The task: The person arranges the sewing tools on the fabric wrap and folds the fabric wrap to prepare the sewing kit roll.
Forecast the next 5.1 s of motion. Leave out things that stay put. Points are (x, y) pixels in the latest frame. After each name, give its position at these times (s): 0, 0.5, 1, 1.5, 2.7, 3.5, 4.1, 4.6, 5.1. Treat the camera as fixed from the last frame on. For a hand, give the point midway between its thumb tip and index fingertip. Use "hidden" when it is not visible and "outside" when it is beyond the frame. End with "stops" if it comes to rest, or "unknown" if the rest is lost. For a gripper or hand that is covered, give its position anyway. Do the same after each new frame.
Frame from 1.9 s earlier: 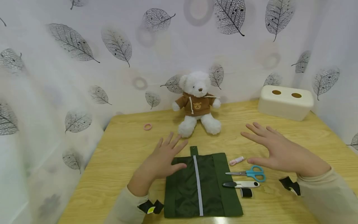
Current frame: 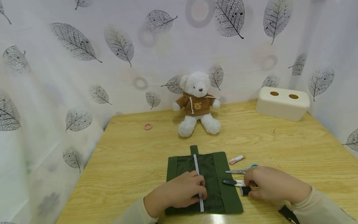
black thread spool: (246, 191) (241, 192) (222, 196) (212, 204) (207, 203) stops
right hand: (249, 193) (244, 195) (224, 199) (213, 208) (208, 208) (208, 206) (207, 205) stops

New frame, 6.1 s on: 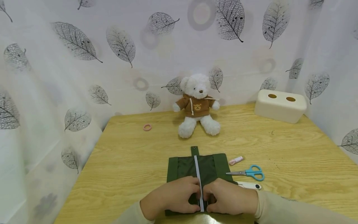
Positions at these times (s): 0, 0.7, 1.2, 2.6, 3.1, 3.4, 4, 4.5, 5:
white thread snips with black cap: (245, 185) (241, 185) (238, 185) (242, 185) (233, 185) (227, 186) (220, 188) (215, 190) (210, 190)
left hand: (199, 206) (198, 196) (202, 192) stops
right hand: (205, 209) (211, 200) (232, 182) (247, 192) (238, 189) (234, 190) (226, 192) (222, 192) (218, 195)

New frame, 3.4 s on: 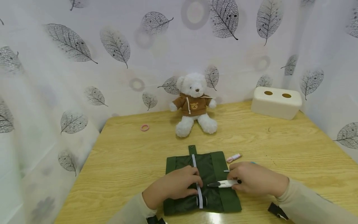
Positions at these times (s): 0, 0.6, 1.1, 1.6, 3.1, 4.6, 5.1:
white thread snips with black cap: (225, 184) (218, 186) (214, 188) (208, 188) (201, 187) stops
left hand: (200, 193) (200, 191) (200, 190) (200, 191) (198, 184) stops
right hand: (232, 188) (224, 189) (220, 190) (216, 193) (217, 180) (254, 174) (251, 173)

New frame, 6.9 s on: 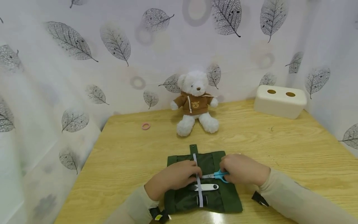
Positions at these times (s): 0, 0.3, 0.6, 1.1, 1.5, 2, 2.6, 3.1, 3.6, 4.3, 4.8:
blue-handled scissors: (215, 175) (210, 177) (208, 177) (204, 178) (203, 178) stops
small pink and white needle case: (236, 157) (236, 157) (236, 157) (236, 157) (236, 157) (236, 157) (236, 157) (236, 157) (236, 158) (226, 159) (216, 163)
left hand: (199, 181) (199, 181) (199, 181) (199, 181) (199, 180) (197, 178) (195, 169) stops
right hand: (225, 177) (222, 179) (218, 179) (214, 179) (212, 179) (217, 168) (234, 159) (237, 159) (237, 160) (228, 162) (218, 167)

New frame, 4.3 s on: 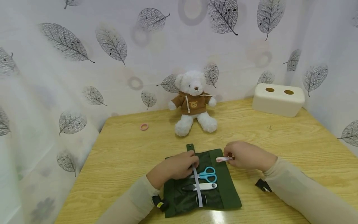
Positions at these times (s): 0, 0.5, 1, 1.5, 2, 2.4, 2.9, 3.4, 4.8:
small pink and white needle case: (224, 159) (214, 164) (207, 165) (202, 165) (201, 166) (197, 167) stops
left hand: (195, 170) (195, 171) (196, 170) (196, 170) (196, 170) (195, 169) (196, 169) (193, 169) (200, 188)
right hand: (227, 162) (217, 166) (210, 167) (206, 167) (204, 168) (201, 168) (200, 168) (198, 167) (210, 183)

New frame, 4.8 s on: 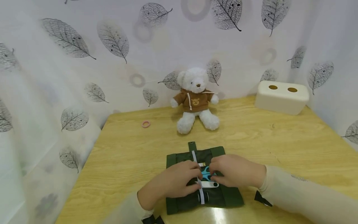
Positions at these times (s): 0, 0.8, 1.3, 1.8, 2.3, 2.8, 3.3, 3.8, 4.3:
green fabric wrap: (202, 179) (200, 174) (199, 167) (199, 167) (199, 165) (200, 163) (199, 160) (198, 156) (199, 154)
blue-handled scissors: (203, 174) (203, 173) (202, 171) (205, 163) (205, 162) hidden hidden hidden hidden
left hand: (202, 185) (204, 193) (198, 178) (198, 171) (199, 175) (197, 170) (198, 163) (194, 153) (194, 150)
right hand: (212, 181) (218, 203) (214, 179) (210, 167) (209, 167) (208, 172) (204, 159) (200, 151) (202, 146)

